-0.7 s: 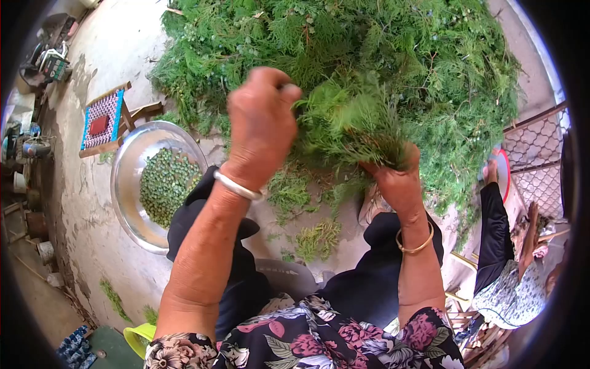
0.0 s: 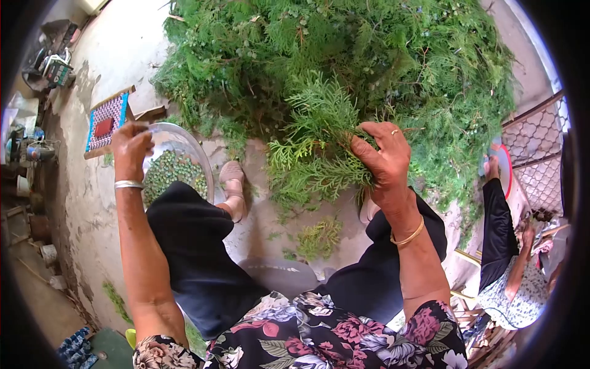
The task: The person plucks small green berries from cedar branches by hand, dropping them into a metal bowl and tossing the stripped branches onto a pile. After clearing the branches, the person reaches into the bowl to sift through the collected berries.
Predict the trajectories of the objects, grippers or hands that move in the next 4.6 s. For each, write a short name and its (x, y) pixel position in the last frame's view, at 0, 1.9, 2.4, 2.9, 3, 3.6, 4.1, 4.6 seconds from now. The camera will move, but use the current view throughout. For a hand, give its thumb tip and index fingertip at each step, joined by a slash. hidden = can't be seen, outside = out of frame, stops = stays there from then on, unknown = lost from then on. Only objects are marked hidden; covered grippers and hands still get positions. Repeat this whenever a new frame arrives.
left hand: (147, 136)/(147, 129) outside/(151, 368) (124, 211)/(116, 197) (241, 167)/(246, 148) (246, 157)/(252, 138) (296, 164)/(289, 158) (311, 176)/(308, 176) (299, 169)/(297, 165)
right hand: (358, 154)/(349, 137) (369, 167)/(359, 171) (392, 162)/(384, 158) (409, 156)/(407, 143) (392, 146)/(389, 143) (337, 178)/(337, 178) (334, 175)/(333, 170) (338, 177)/(336, 169)

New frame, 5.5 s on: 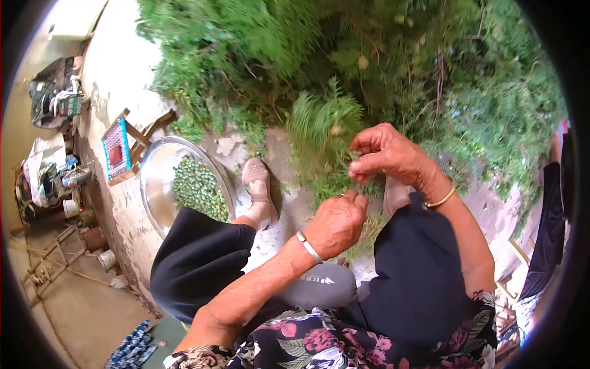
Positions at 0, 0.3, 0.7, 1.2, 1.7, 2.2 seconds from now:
forked cedar branch with berries: (327, 131) (319, 165) (117, 74) (133, 126) (117, 109) (126, 123)
left hand: (358, 219)/(357, 206) (280, 231)/(298, 210) (193, 162)/(185, 111) (139, 162)/(139, 128) (84, 138)/(113, 111) (90, 159)/(110, 134)
right hand: (355, 165)/(347, 157) (283, 150)/(293, 148) (171, 126)/(153, 151) (225, 238)/(228, 213) (206, 141)/(218, 125) (239, 149)/(257, 130)

